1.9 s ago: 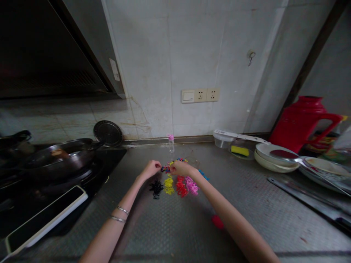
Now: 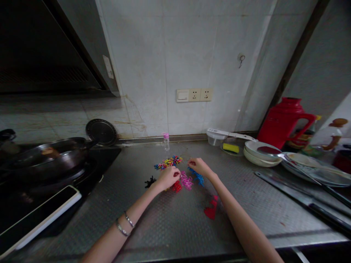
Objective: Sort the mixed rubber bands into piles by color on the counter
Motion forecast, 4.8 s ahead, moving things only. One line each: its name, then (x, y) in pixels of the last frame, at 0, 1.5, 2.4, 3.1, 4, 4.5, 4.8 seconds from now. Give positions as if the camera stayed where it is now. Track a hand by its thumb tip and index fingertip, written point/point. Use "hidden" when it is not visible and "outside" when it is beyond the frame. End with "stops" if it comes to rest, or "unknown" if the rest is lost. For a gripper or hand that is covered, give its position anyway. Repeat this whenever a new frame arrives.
yellow rubber band: hidden hidden hidden (183, 158) (166, 175) hidden hidden
left hand: (180, 175)/(180, 177) (165, 159)/(166, 161) (148, 156)/(151, 162) (148, 157)/(151, 162) (153, 160)/(153, 164) (157, 165)/(158, 165) (157, 164)/(158, 164)
right hand: (190, 165)/(188, 166) (190, 166)/(188, 168) (184, 159)/(182, 157) (184, 158)/(183, 159) (167, 178)/(166, 178) (176, 168)/(176, 169) (178, 168)/(177, 169)

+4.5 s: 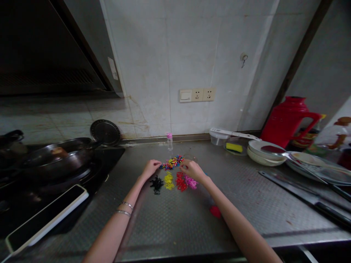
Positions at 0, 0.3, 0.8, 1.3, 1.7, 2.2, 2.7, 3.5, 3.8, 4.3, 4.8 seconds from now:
pink rubber band: hidden hidden hidden hidden hidden hidden hidden hidden (161, 167) (171, 167) (198, 174)
left hand: (161, 164)/(162, 164) (161, 163)/(162, 164) (160, 157)/(161, 157) (160, 159)/(161, 158) (166, 160)/(166, 159) (177, 164)/(177, 164) (177, 165)/(178, 165) (159, 170)/(161, 170) (158, 169)/(161, 171) (171, 167)/(173, 169) (197, 173)/(198, 173)
right hand: (181, 167)/(180, 169) (182, 167)/(181, 168) (183, 167)/(181, 168) (184, 168)/(181, 168) (183, 166)/(180, 165) (180, 167)/(179, 167) (180, 168)/(178, 168) (201, 164)/(198, 164) (202, 164)/(198, 163) stops

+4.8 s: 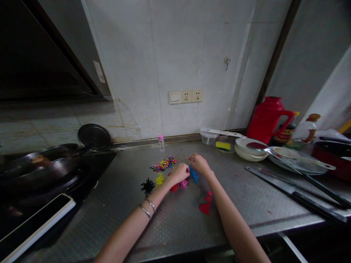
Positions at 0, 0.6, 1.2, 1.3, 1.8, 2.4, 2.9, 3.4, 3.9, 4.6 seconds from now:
yellow rubber band: hidden hidden hidden hidden hidden (173, 161) (170, 158) (158, 174) hidden hidden
left hand: (188, 173)/(189, 173) (156, 156)/(156, 158) (147, 160)/(148, 162) (147, 161)/(148, 163) (147, 161)/(148, 163) (147, 161)/(148, 163) (147, 161)/(148, 163) (148, 161)/(149, 163) (148, 161)/(149, 161) (158, 171)/(161, 169)
right hand: (192, 161)/(189, 160) (190, 162)/(188, 161) (183, 163)/(179, 161) (181, 164)/(177, 162) (173, 164)/(171, 164) (174, 162)/(171, 161) (172, 160)/(168, 158) (162, 176)/(157, 175) (163, 172)/(159, 172) (168, 169)/(164, 168)

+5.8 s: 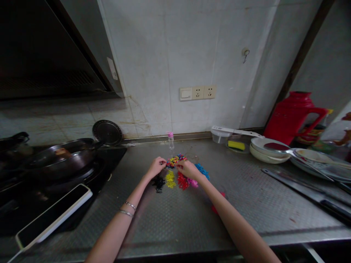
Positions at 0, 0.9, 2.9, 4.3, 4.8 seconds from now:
left hand: (166, 163)/(168, 164) (170, 163)/(171, 164) (177, 166)/(178, 167) (177, 165)/(179, 166) (180, 166)/(180, 166)
right hand: (178, 167)/(174, 166) (180, 163)/(178, 162) (187, 165)/(184, 166) (184, 169)/(181, 169) (185, 163)/(183, 164)

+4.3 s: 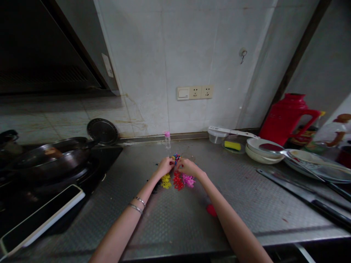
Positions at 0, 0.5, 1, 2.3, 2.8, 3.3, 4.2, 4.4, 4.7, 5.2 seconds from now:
left hand: (173, 165)/(175, 166) (176, 166)/(176, 167) (174, 167)/(176, 168) (155, 162)/(156, 162) (156, 162)/(157, 162) (159, 167)/(160, 167) (163, 167)/(162, 168) (162, 166)/(162, 168) (159, 165)/(160, 166) (155, 165)/(156, 166)
right hand: (180, 169)/(177, 170) (180, 163)/(179, 164) (182, 163)/(180, 164) (180, 163)/(180, 164) (195, 162)/(194, 162) stops

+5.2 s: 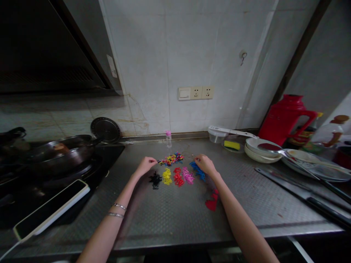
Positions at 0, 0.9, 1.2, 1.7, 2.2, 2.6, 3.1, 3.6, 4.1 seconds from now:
blue rubber band: hidden hidden (180, 157) (183, 158) (196, 159) hidden hidden hidden hidden
red rubber band: hidden hidden hidden hidden hidden hidden (160, 161) (172, 158) (180, 163)
left hand: (157, 162)/(158, 163) (154, 167)/(153, 170) (153, 167)/(154, 169) (153, 167)/(153, 170) (153, 167)/(154, 170) (155, 163)/(156, 161) (158, 162)/(160, 161) (172, 160)/(173, 160) (178, 166)/(180, 163)
right hand: (196, 160)/(195, 161) (187, 163)/(185, 161) (183, 162)/(181, 159) (187, 159)/(184, 158) (199, 163)/(195, 160) (202, 163)/(198, 161) stops

